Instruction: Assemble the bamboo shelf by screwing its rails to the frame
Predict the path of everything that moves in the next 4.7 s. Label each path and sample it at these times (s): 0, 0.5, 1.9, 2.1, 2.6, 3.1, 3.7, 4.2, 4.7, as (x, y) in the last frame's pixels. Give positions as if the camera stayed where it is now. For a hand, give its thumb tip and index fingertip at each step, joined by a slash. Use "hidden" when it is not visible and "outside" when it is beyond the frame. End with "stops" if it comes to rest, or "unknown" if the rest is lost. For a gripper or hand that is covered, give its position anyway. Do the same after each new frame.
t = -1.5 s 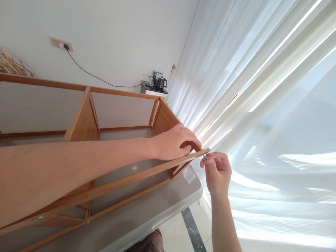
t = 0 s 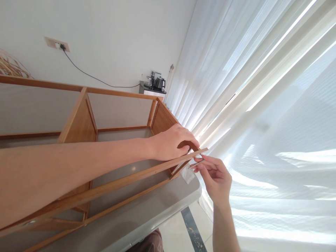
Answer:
small metal hex key: (198, 162) (204, 155) (200, 161) (199, 161) (198, 160) (206, 156) (202, 160) (198, 161) (202, 160)
left hand: (188, 146)/(199, 150) (188, 146)/(199, 149) (188, 146)/(200, 150) (188, 147)/(200, 149) (189, 147)/(200, 148) (188, 148)/(199, 150) (193, 152)/(200, 150) (193, 153)/(198, 150) (183, 153)/(199, 149)
right hand: (199, 165)/(202, 157) (203, 158)/(204, 156) (198, 163)/(203, 163) (197, 165)/(200, 165) (194, 166)/(198, 162) (208, 153)/(207, 154) (205, 160)/(203, 156) (193, 166)/(188, 166) (195, 167)/(196, 168)

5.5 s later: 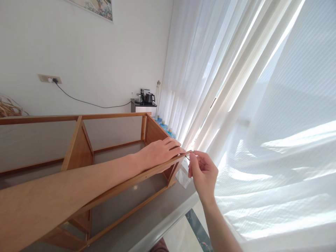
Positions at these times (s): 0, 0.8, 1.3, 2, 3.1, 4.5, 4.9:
left hand: (170, 160)/(183, 152) (173, 159)/(183, 153) (173, 158)/(184, 153) stops
right hand: (191, 154)/(190, 155) (192, 163)/(191, 162) (184, 167)/(180, 170) (187, 162)/(185, 161) (193, 159)/(194, 159) (186, 161)/(185, 160) (186, 162)/(186, 160)

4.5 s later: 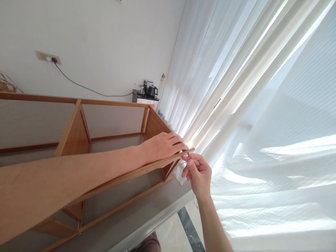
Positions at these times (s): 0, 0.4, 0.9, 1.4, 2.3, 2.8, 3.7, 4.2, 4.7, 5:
small metal hex key: (188, 158) (189, 158) (187, 161) (195, 155) (188, 160) (189, 158) (188, 159) (193, 155) (190, 157) (186, 162)
right hand: (189, 159)/(188, 157) (188, 159)/(189, 158) (187, 166)/(186, 159) (198, 152)/(199, 148) (191, 159)/(185, 162) (194, 158)/(191, 159) (188, 159)/(187, 158) (195, 151)/(197, 147) (192, 160)/(191, 159) (187, 160)/(186, 163)

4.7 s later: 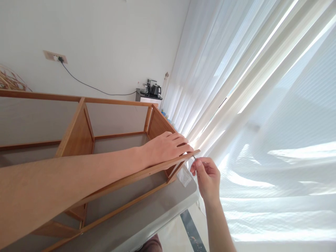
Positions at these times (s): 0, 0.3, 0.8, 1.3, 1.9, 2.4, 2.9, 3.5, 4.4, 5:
left hand: (183, 154)/(191, 151) (181, 154)/(191, 152) (182, 153)/(192, 151) (182, 155)/(192, 151) (182, 154)/(191, 151) (182, 155)/(191, 151) (182, 155)/(190, 151) (181, 154)/(191, 151) (177, 156)/(191, 151) (176, 155)/(191, 151)
right hand: (197, 162)/(196, 161) (192, 162)/(190, 165) (197, 162)/(193, 165) (197, 164)/(194, 163) (199, 166)/(195, 161) (198, 158)/(195, 159) (195, 159)/(193, 158) (200, 158)/(200, 158) (195, 164)/(194, 162) (200, 156)/(205, 148)

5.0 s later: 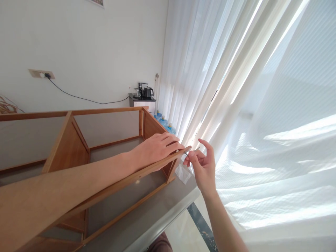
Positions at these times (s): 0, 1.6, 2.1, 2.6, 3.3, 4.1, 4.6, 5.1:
small metal hex key: (188, 155) (186, 160) (190, 157) (187, 158) (187, 157) (186, 154) (187, 155) (183, 161)
right hand: (190, 152)/(195, 143) (192, 157)/(185, 163) (193, 155)/(189, 159) (192, 160)/(188, 158) (192, 160)/(188, 156) (193, 160)/(186, 156) (190, 160)/(187, 156) (186, 156)/(185, 159)

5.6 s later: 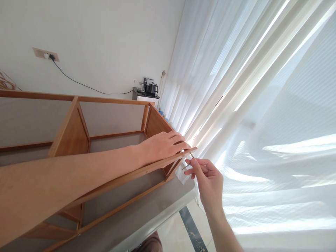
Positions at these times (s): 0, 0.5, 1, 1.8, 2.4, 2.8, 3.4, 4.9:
left hand: (177, 154)/(189, 150) (177, 150)/(193, 153) (178, 148)/(192, 151) (175, 145)/(191, 153) (178, 146)/(185, 147) (177, 146)/(191, 148) (175, 146)/(190, 150) unknown

